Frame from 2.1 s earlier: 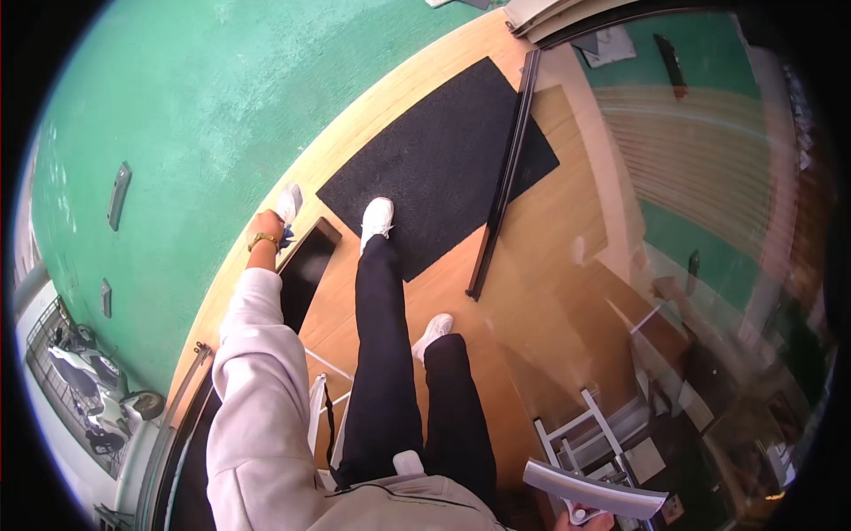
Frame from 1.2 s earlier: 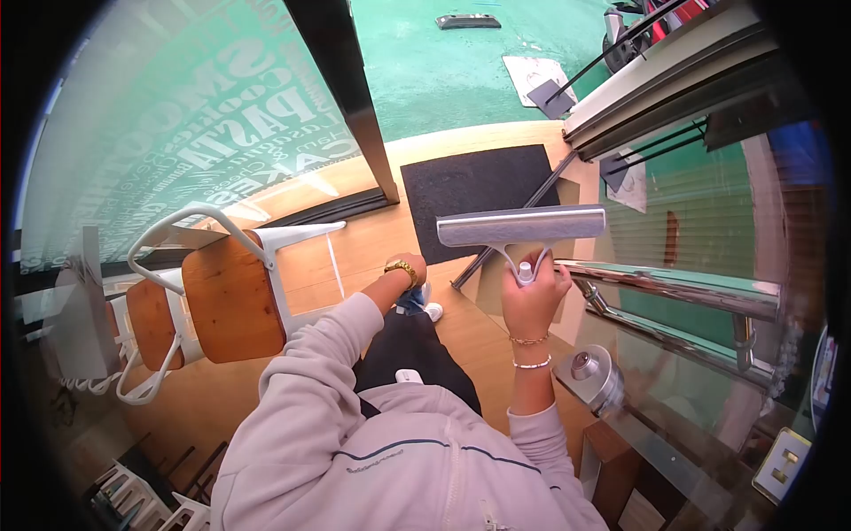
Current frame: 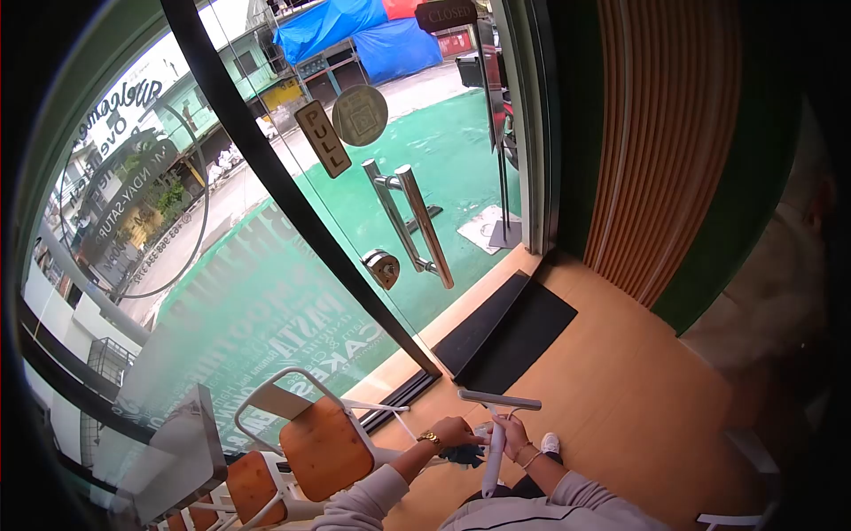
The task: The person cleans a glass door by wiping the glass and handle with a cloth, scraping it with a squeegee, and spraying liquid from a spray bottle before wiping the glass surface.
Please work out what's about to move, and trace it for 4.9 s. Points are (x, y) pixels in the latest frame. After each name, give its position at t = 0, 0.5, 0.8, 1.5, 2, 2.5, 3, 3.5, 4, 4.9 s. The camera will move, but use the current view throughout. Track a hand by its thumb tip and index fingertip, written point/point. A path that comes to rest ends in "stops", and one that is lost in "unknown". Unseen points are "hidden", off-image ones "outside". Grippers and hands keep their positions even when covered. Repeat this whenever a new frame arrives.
white squeegee: (499, 418) (583, 380) (637, 353) (659, 289) (604, 248) (553, 293) (485, 345) (507, 233) (491, 275) (494, 268)
clear spray bottle: (481, 435) hidden hidden hidden (659, 252) (580, 176) (543, 70) (513, 27) (490, 10) (514, 9)
blue cloth: (463, 454) (568, 416) (626, 384) (649, 305) (618, 266) (571, 301) (513, 339) (528, 227) (517, 265) (518, 258)
left hand: (487, 443)/(466, 439) (604, 399)/(570, 406) (652, 370)/(629, 372) (667, 295)/(651, 300) (621, 254)/(613, 266) (546, 401)/(551, 411) (490, 347)/(500, 338) (501, 236)/(510, 230) (492, 279)/(500, 266) (495, 272)/(498, 260)
right hand: (495, 416)/(494, 416) (587, 380)/(583, 380) (639, 356)/(636, 353) (652, 324)/(646, 314) (653, 236)/(647, 232) (577, 148)/(567, 145) (530, 46)/(527, 41) outside outside outside

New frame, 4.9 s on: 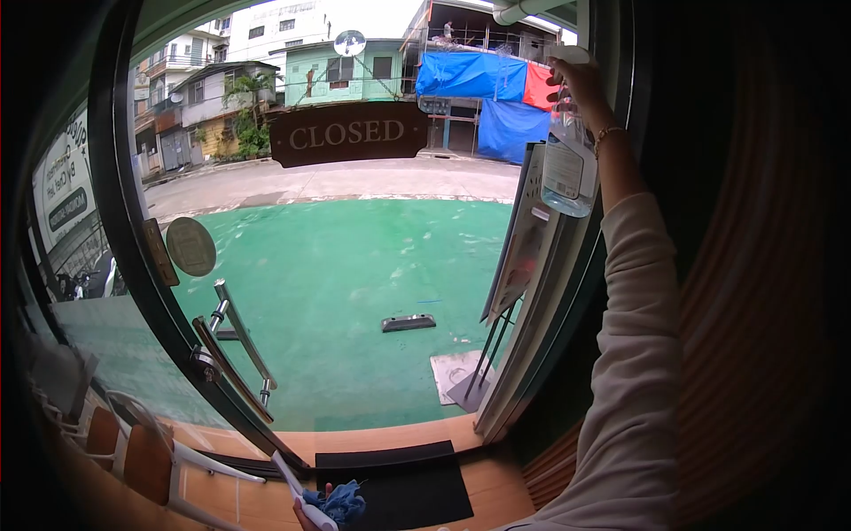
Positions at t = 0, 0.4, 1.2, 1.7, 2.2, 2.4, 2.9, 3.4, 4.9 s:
white squeegee: (299, 494) (298, 500) (311, 508) (300, 523) outside outside outside outside (411, 489)
clear spray bottle: (569, 149) (608, 170) (569, 255) (456, 339) (346, 315) (320, 321) (269, 176) (339, 390) (418, 502)
blue cloth: (339, 502) (339, 508) (349, 515) (336, 526) outside outside outside outside (434, 508)
left hand: (295, 499)/(315, 488) (295, 505)/(309, 501) (304, 510)/(324, 507) (292, 523)/(311, 518) outside outside outside outside (417, 500)/(427, 493)
right hand: (550, 60)/(552, 71) (598, 90)/(601, 103) (560, 186)/(558, 194) (442, 281)/(444, 278) (292, 256)/(312, 258) (265, 269)/(286, 272) (205, 100)/(226, 105) (304, 343)/(312, 331) (437, 502)/(426, 503)

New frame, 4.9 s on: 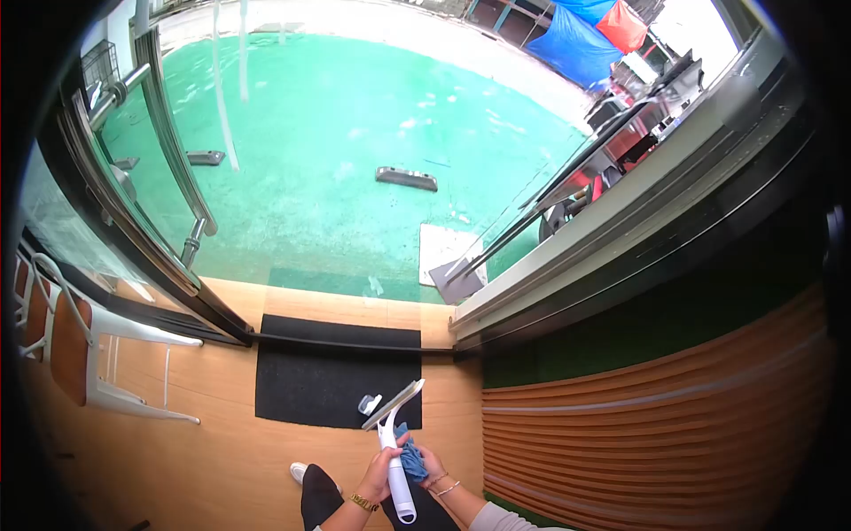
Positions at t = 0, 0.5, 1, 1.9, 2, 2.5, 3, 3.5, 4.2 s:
white squeegee: (390, 430) (303, 443) (386, 455) (435, 443) (426, 443) (348, 455) (134, 491) (60, 363) (69, 346)
blue cloth: (411, 457) (607, 261) (696, 223) hidden hidden hidden (723, 107) (704, 134) (721, 150)
left hand: (397, 453)/(409, 437) (333, 473)/(345, 435) (416, 480)/(415, 440) (463, 489)/(467, 449) (457, 486)/(462, 448) (398, 501)/(379, 477) (164, 522)/(141, 511) (63, 389)/(56, 376) (67, 365)/(60, 349)
right hand: (411, 441)/(397, 439) (613, 259)/(620, 262) (697, 217)/(707, 229) unknown

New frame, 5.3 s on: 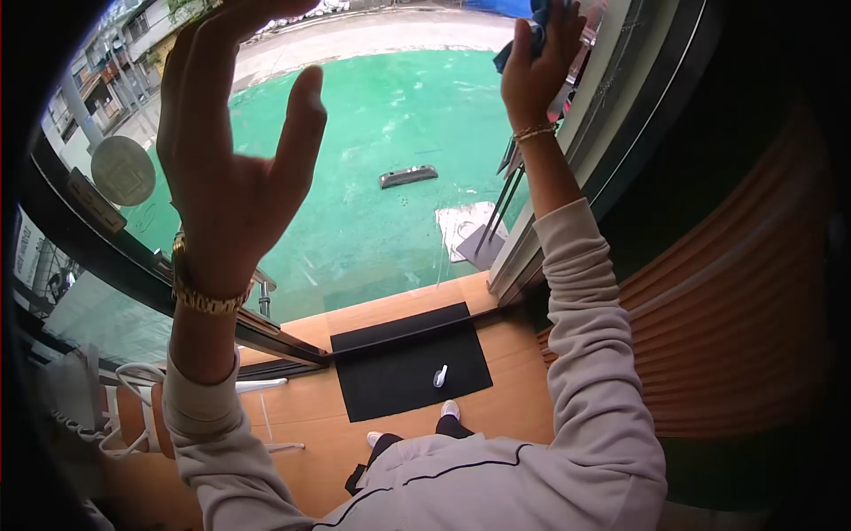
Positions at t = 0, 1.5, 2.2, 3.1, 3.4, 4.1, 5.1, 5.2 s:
blue cloth: (529, 33) (506, 232) (630, 58) outside outside hidden (245, 13) hidden
left hand: (315, 83)/(311, 19) (374, 393)/(373, 368) outside unknown
right hand: (509, 42)/(531, 12) (510, 224)/(523, 222) (604, 55)/(627, 45) outside unknown

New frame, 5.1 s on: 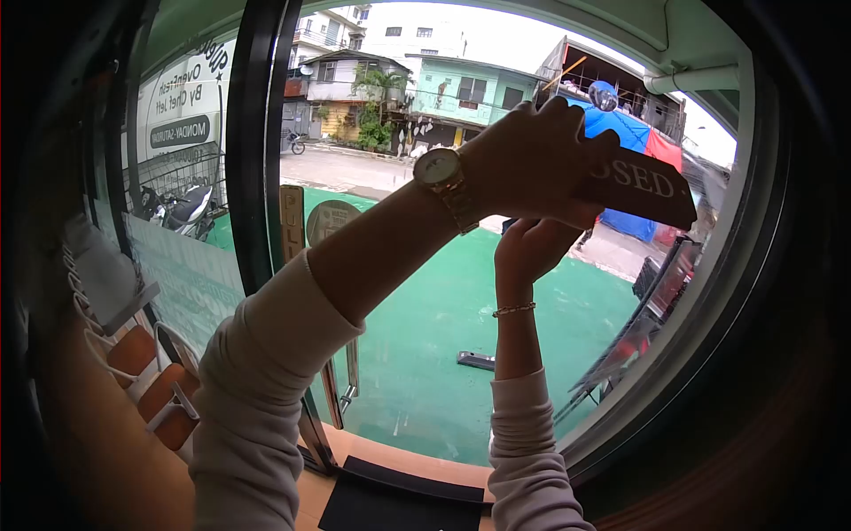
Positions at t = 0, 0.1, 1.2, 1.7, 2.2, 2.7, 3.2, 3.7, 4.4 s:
blue cloth: (511, 224) (501, 123) (327, 103) (312, 208) (301, 185) (271, 118) (260, 140) (264, 214) (376, 286)
brown CLOSED sign: (616, 179) (613, 187) (579, 189) stops
left hand: (591, 209)/(596, 143) (593, 216)/(596, 154) (414, 387)/(429, 360) (277, 445)/(281, 433) (266, 440)/(269, 429) (260, 434)/(261, 422) (258, 446)/(259, 431) (249, 448)/(250, 434) (258, 442)/(258, 430)
right hand: (529, 197)/(549, 177) (479, 160)/(497, 137) (346, 120)/(336, 96) (331, 223)/(316, 205) (322, 202)/(306, 184) (289, 129)/(278, 114) (276, 160)/(263, 140) (280, 240)/(268, 231) (393, 292)/(381, 271)

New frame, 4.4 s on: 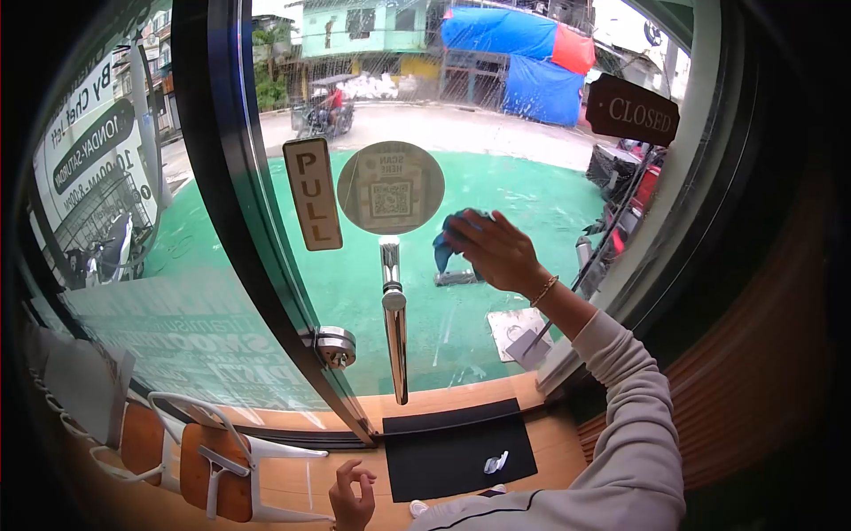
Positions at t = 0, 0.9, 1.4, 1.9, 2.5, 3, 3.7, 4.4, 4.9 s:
blue cloth: (451, 240) (588, 275) (655, 247) (696, 228) (616, 317) (628, 305) (646, 287) (617, 302) (598, 298)
left hand: (367, 475)/(360, 462) (414, 439)/(412, 421) unknown
right hand: (472, 241)/(456, 221) (596, 279)/(596, 266) unknown

